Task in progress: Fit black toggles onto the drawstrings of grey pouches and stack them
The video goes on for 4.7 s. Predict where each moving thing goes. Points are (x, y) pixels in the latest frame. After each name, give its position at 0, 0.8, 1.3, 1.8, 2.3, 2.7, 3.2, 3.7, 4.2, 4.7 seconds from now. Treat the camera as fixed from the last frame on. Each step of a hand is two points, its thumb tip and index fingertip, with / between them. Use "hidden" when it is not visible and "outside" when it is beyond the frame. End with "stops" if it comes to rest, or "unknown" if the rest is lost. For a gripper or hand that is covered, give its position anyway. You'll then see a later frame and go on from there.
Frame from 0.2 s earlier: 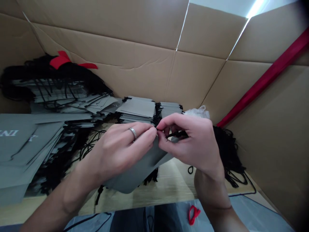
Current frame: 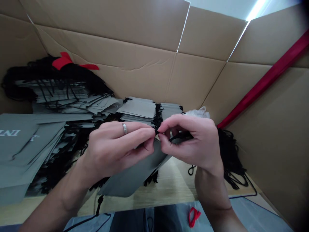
grey drawstring pouch: (133, 174) (137, 162) (148, 157) (143, 186) (136, 196) (156, 166) (143, 182) (150, 170) (127, 197) (147, 173)
folded grey pouch with logo: hidden hidden (188, 165) (184, 176) (191, 177) (187, 173) (182, 172) (183, 170) (184, 187) (183, 160)
left hand: (149, 136)/(153, 142) (156, 135)/(160, 128) (156, 133)/(157, 140) (159, 147)/(150, 164) (157, 150)/(155, 166) (153, 140)/(158, 145) (156, 140)/(156, 149) (148, 145)/(158, 158) (139, 156)/(147, 175) (156, 127)/(157, 136)
right hand: (162, 134)/(161, 137) (165, 130)/(166, 129) (161, 141)/(165, 122) (160, 160)/(165, 149) (163, 158)/(165, 144) (156, 146)/(161, 144) (160, 142)/(160, 144) (163, 144)/(166, 145) (161, 170)/(163, 151) (221, 109)/(173, 114)

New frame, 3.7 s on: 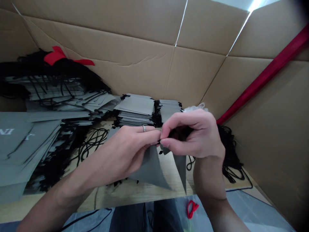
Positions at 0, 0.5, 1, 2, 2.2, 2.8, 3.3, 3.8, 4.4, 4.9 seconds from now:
grey drawstring pouch: (147, 166) (122, 194) (144, 169) (148, 172) (145, 170) (141, 161) (143, 170) (150, 171) (147, 171) (151, 164)
folded grey pouch with logo: (181, 166) (181, 184) (180, 156) (183, 170) (193, 167) (183, 164) (181, 162) (187, 152) (193, 164) (192, 162)
left hand: (145, 142)/(155, 154) (135, 153)/(143, 172) (153, 123)/(154, 133) (159, 135)/(168, 137) (153, 129)/(155, 126) (150, 127)/(146, 122) (159, 131)/(157, 122) (156, 123)/(156, 119) (159, 125)/(158, 119) (159, 128)/(161, 119)
right hand: (160, 140)/(163, 142) (157, 167)/(160, 147) (219, 102)/(171, 110) (181, 121)/(155, 118) (155, 137)/(155, 120) (156, 131)/(153, 123) (158, 125)/(160, 127) (176, 117)/(160, 119) (160, 131)/(167, 129) (160, 135)/(167, 121)

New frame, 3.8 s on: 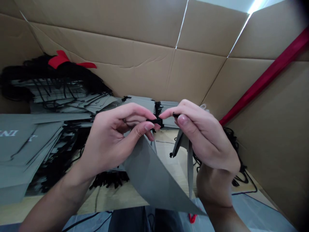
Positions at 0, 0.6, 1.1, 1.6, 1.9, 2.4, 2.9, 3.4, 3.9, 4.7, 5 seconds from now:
grey drawstring pouch: (151, 174) (147, 173) (151, 167) (152, 166) (153, 166) (148, 160) (152, 155) (153, 152) (144, 178) (148, 114) hidden
folded grey pouch with logo: (187, 155) (194, 167) (193, 165) (194, 165) (195, 165) (188, 159) (189, 161) (185, 159) (180, 156) (198, 149) (194, 145)
left hand: (157, 124)/(157, 121) (159, 127)/(158, 121) (159, 130)/(161, 121) (158, 132)/(163, 122) (159, 133)/(163, 123) (165, 133)/(148, 125) (155, 128)/(154, 138) (152, 122)/(155, 128) (151, 128)/(154, 142) (120, 83)/(115, 83) (122, 97)/(101, 91)
right hand: (176, 119)/(160, 121) (161, 133)/(167, 131) (161, 137)/(167, 123) (162, 133)/(168, 123) (162, 132)/(169, 124) (155, 137)/(160, 127) (152, 137)/(158, 128) (150, 132)/(155, 125) (156, 134)/(162, 125) (174, 113)/(185, 120) (175, 102)/(184, 99)

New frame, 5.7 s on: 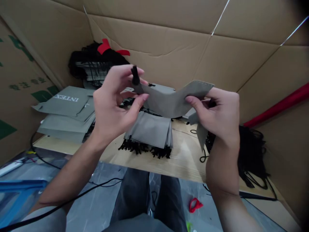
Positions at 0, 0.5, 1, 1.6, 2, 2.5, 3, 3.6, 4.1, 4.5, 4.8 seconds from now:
grey drawstring pouch: (169, 102) (168, 102) (160, 105) (154, 127) (156, 131) (153, 129) (159, 127) stops
folded grey pouch with logo: (201, 131) (205, 134) (203, 134) (187, 141) (188, 140) (186, 139) (213, 138) (209, 137) (214, 138) (221, 139) (219, 138)
grey drawstring pouch: hidden hidden hidden (195, 109) (195, 109) (195, 109) (190, 108) (200, 99) (175, 105) (178, 104) (174, 119)
left hand: (147, 94)/(141, 74) (136, 130)/(132, 127) (141, 112)/(139, 115) (144, 121)/(140, 116) (154, 140)/(152, 122) (157, 150)/(160, 127) (184, 112)/(183, 105) (172, 79)/(171, 95) (174, 94)/(171, 90) (169, 89)/(154, 42) (177, 102)/(186, 101)
right hand: (187, 97)/(189, 102) (185, 101)/(192, 111) (179, 102)/(185, 111) (162, 123)/(163, 118) (165, 121)/(167, 117) (164, 120)/(166, 115) (185, 115)/(188, 111) (205, 93)/(200, 97) (176, 124)/(184, 108) (196, 100)/(196, 106) (181, 108)/(184, 103)

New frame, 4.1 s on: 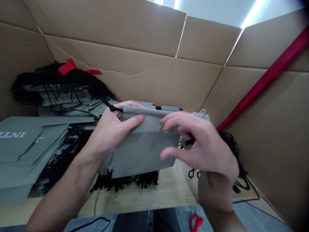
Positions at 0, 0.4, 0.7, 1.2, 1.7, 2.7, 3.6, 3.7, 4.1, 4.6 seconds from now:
folded grey pouch with logo: (196, 154) (202, 160) (200, 160) (196, 160) (192, 160) hidden hidden hidden hidden hidden
grey drawstring pouch: (145, 142) (151, 135) (147, 157) (154, 171) (156, 173) (168, 170) (167, 170) (169, 171) (173, 172) (169, 172)
left hand: (149, 118)/(145, 113) (142, 113)/(117, 70) (151, 127)/(161, 124) (159, 135)/(165, 130) (160, 132)/(163, 134) (153, 130)/(159, 130) (153, 147)/(155, 150) (155, 148)/(156, 153) (155, 148)/(155, 152) (151, 141)/(154, 150)
right hand: (154, 155)/(161, 132) (172, 120)/(173, 125) (158, 130)/(160, 126) (157, 132)/(163, 132) (166, 127)/(168, 131) (163, 135)/(162, 135) (165, 143)/(162, 146) (166, 146)/(163, 148) (162, 151)/(162, 149) (165, 138)/(161, 140)

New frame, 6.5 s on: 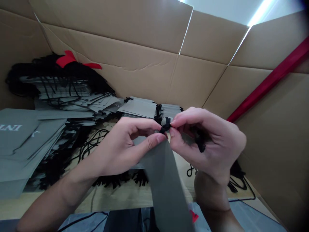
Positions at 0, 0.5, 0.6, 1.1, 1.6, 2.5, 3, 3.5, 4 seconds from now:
folded grey pouch with logo: hidden hidden hidden (200, 163) (197, 157) (193, 167) (191, 169) (207, 171) (202, 166)
grey drawstring pouch: (167, 184) (153, 176) (150, 173) (145, 193) (152, 173) (164, 185) (157, 186) (168, 172) (157, 183)
left hand: (168, 139)/(166, 142) (157, 136)/(160, 145) (156, 136)/(158, 148) (154, 143)/(147, 156) (159, 136)/(159, 139) (173, 138)/(165, 131) (164, 141)/(159, 133) (174, 137)/(171, 138) (166, 134)/(171, 139)
right hand: (173, 131)/(176, 130) (160, 143)/(164, 142) (163, 142)/(167, 142) (162, 142)/(167, 138) (165, 131)/(172, 130) (174, 125)/(167, 139) (172, 129)/(165, 138) (160, 145)/(165, 127) (163, 137)/(168, 135)

